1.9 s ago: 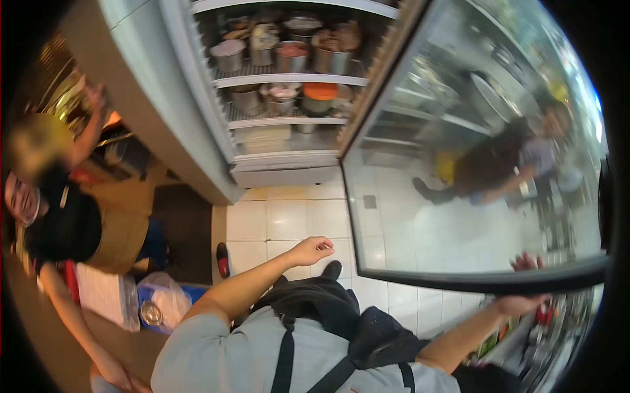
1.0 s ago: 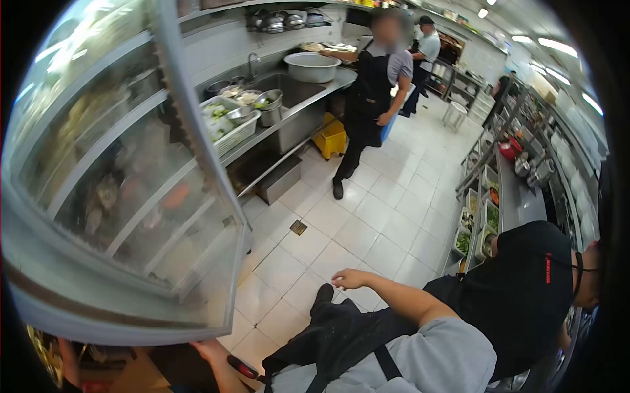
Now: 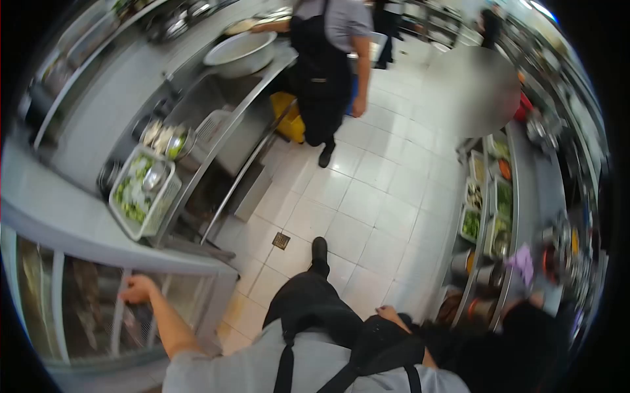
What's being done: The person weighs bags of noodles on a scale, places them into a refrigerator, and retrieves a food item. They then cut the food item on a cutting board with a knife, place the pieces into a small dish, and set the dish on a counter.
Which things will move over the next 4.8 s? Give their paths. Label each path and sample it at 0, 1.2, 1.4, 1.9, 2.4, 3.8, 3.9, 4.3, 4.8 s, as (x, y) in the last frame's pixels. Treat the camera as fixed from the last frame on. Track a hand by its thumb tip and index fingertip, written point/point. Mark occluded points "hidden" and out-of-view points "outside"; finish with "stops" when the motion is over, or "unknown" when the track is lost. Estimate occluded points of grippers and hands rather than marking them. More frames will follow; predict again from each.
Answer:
left hand: (124, 275)/(117, 295) (359, 159)/(354, 163) (366, 147)/(363, 152) (417, 85)/(412, 87) (423, 81)/(422, 86) (427, 55)/(424, 57) (431, 53)/(428, 55) (457, 37)/(456, 38) (455, 46)/(453, 47)
right hand: (376, 306)/(378, 309) (462, 214)/(461, 221) (465, 189)/(465, 195) (473, 144)/(474, 150) (478, 106)/(478, 109) (472, 68)/(473, 71) (475, 73)/(476, 77) (491, 74)/(490, 77) (505, 77)/(506, 80)

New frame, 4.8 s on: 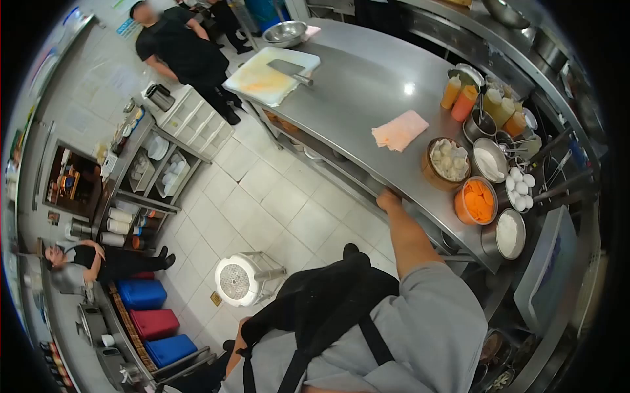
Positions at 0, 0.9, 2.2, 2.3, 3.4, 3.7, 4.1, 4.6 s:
small white square dish: hidden hidden (344, 115) (343, 114) (340, 92) stops
pink cloth: (400, 131) (400, 131) (400, 131) (400, 131) (404, 123) (401, 133) (380, 147) (280, 139)
left hand: (259, 315)/(258, 317) (239, 281)/(239, 282) (243, 233)/(245, 237) (233, 237)/(235, 242) (250, 205)/(251, 210) (251, 210)/(251, 213) (243, 215)/(246, 221) (244, 131)/(265, 133)
right hand: (380, 193)/(384, 188) (376, 175)/(384, 171) (328, 126)/(334, 120) (329, 125)/(335, 124) (373, 123)/(392, 115) (395, 109)/(414, 104) (369, 132)/(382, 116) (272, 122)/(267, 107)

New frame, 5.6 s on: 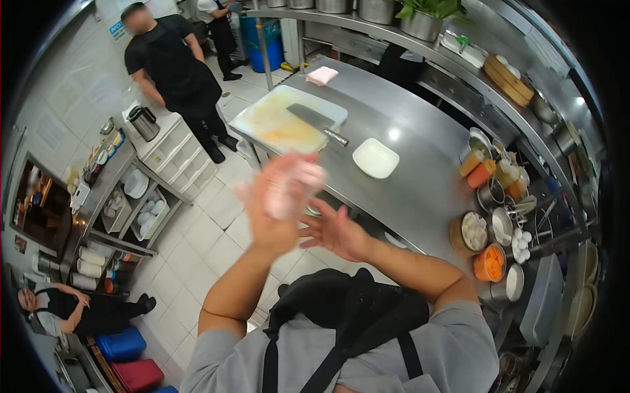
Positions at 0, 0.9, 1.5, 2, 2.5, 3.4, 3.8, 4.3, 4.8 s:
pink cloth: (293, 187) (399, 212) stops
steel cleaver: (316, 121) (316, 121) (316, 121) (311, 119) (323, 124) (332, 131) (330, 123) (322, 121) (311, 118)
golden fried roll: hidden (324, 82) (324, 82) (324, 82) (331, 81) (327, 77) (298, 129) (291, 125) (291, 125)
left hand: (305, 185)/(290, 145) (237, 321)/(237, 318) (236, 258)/(238, 259) (233, 194)/(235, 196) (317, 73)/(317, 74) (318, 79)/(322, 76) (286, 118)/(295, 105) (263, 130)/(260, 110) (249, 119)/(252, 108)
right hand: (329, 231)/(295, 212) (396, 218)/(409, 196) (358, 130)/(367, 127) (327, 137)/(331, 131) (328, 142)/(329, 147) (317, 150)/(326, 152) (324, 145)/(332, 146) (320, 145)/(329, 142) (314, 139)/(322, 136)

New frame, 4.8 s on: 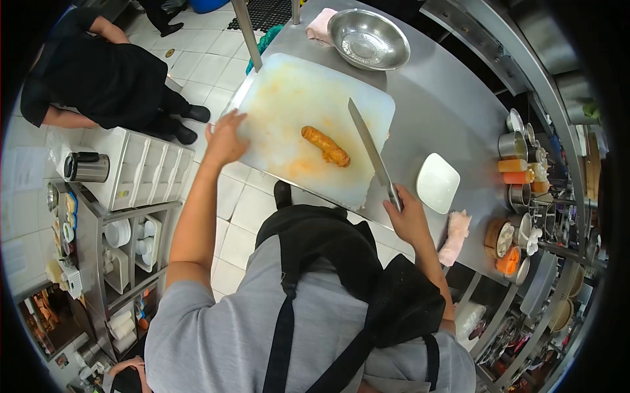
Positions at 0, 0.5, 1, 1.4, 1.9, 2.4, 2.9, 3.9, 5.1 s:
left hand: (248, 141)/(243, 115) (243, 100)/(230, 91) (244, 100)/(231, 92) (244, 101)/(232, 94) (253, 104)/(243, 94) (351, 174)/(354, 142) (343, 171)/(348, 141) (313, 136)/(314, 115) (340, 154)/(346, 122)
right hand: (386, 199)/(392, 184) (384, 207)/(388, 203) stops

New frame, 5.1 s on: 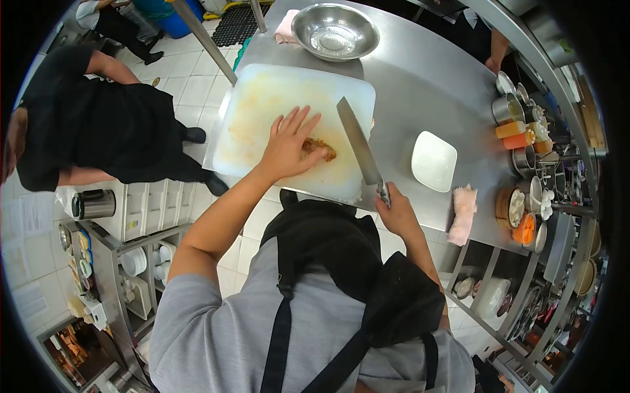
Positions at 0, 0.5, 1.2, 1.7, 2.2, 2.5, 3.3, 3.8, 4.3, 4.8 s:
steel cleaver: (360, 146) (362, 148) (355, 145) (339, 151) (332, 147) (332, 150) (366, 145) (351, 158) (344, 167) (332, 147)
golden fried roll: (313, 147) (310, 146) (312, 146) (316, 148) (317, 152) (318, 152) (308, 144) (308, 144) (306, 143) (302, 138)
left hand: (322, 150)/(321, 117) (348, 136)/(340, 100) (307, 142)/(301, 129) (314, 150)/(314, 138) (314, 149)/(313, 140) (314, 149)/(312, 142) (257, 146)/(237, 123) (295, 144)/(271, 112) (310, 142)/(288, 112) (212, 88)/(209, 89)
right hand: (377, 196)/(383, 191) (377, 195)/(383, 191) (377, 180)/(382, 171) (369, 184)/(375, 182) (360, 176)/(367, 174) (360, 180)/(367, 178) (389, 188)/(395, 187) (378, 196)/(383, 193) (370, 202)/(377, 201) (361, 182)/(368, 182)

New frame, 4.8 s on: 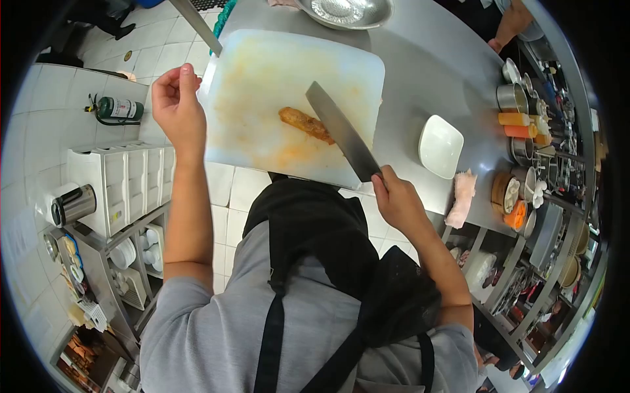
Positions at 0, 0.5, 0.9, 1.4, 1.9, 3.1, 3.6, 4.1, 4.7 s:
steel cleaver: (344, 134) (392, 150) (398, 145) (386, 139) (352, 148) (348, 123) (338, 145) (319, 124) (324, 120)
left hand: (196, 68)/(192, 68) (253, 99)/(250, 88) (358, 125)/(368, 120) (308, 103)/(323, 100) (315, 133)/(310, 115) (243, 96)/(231, 108) (305, 131)/(292, 91) (307, 127)/(291, 95) (289, 111)/(270, 88)
right hand: (376, 177)/(383, 176) (409, 196)/(405, 200) (415, 197)/(408, 199) (406, 189)/(412, 195) (378, 189)/(384, 191) (373, 172)/(380, 172) (362, 191)/(369, 192) (344, 173)/(352, 173) (350, 163)/(357, 163)

